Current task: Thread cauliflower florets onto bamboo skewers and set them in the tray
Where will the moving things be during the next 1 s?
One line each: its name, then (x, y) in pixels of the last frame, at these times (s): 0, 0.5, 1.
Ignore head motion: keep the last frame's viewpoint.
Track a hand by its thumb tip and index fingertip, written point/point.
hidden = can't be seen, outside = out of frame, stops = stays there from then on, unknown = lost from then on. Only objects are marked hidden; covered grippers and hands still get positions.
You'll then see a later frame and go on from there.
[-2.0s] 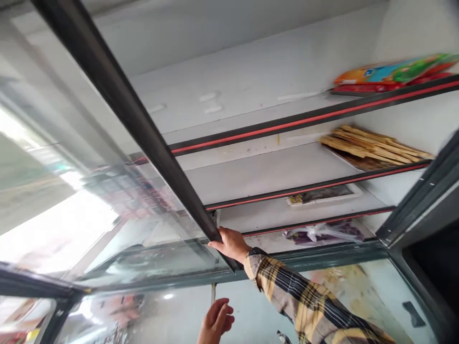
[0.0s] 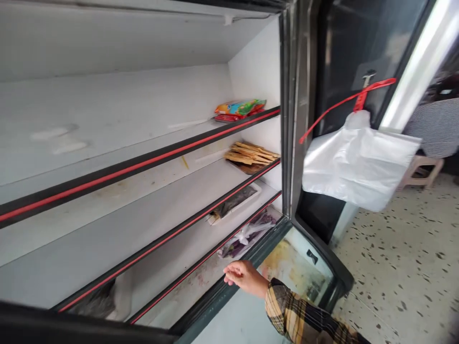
right hand: (224, 271)/(224, 276) (264, 253)/(261, 255) (238, 272)/(235, 277)

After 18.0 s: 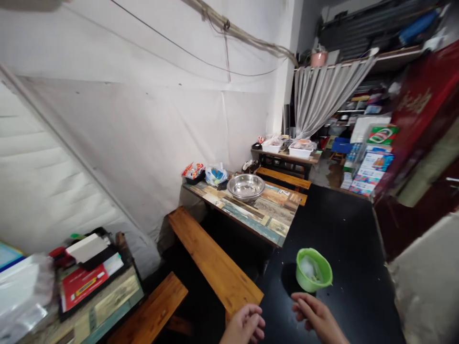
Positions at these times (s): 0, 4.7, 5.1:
stainless steel basin: (245, 186) (264, 209) (248, 215)
left hand: (262, 313)/(263, 316) (251, 203)/(247, 209) (256, 208)/(252, 213)
right hand: (299, 298)/(293, 299) (280, 190)/(279, 190) (266, 181)/(264, 180)

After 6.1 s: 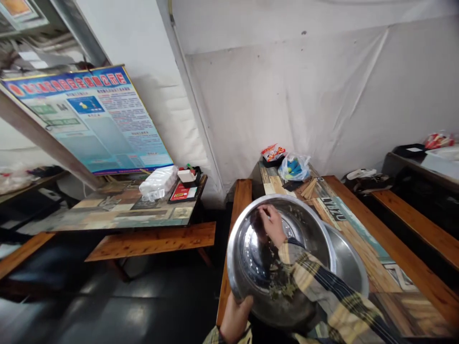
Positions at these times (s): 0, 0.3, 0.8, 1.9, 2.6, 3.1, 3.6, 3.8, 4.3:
stainless steel basin: (280, 262) (275, 261) (275, 254) (285, 252) (274, 247) (288, 261) (314, 273) (351, 285) outside
small pile of cauliflower scraps: (283, 285) (283, 285) (283, 285) (295, 285) (286, 280) (292, 299) (321, 321) (344, 337) outside
left hand: (255, 294)/(251, 281) (251, 299)/(248, 291) (256, 293)/(250, 280) (266, 288)/(260, 280) (258, 285)/(251, 275) (263, 299)/(260, 287) (290, 325)/(281, 310) (331, 343)/(316, 318) outside
right hand: (258, 217)/(250, 215) (243, 290)/(248, 293) (280, 247)/(276, 252) (285, 261)/(282, 266) (296, 225)/(288, 221) (281, 239)/(273, 235) (321, 262)/(309, 260) (347, 315)/(338, 313) outside

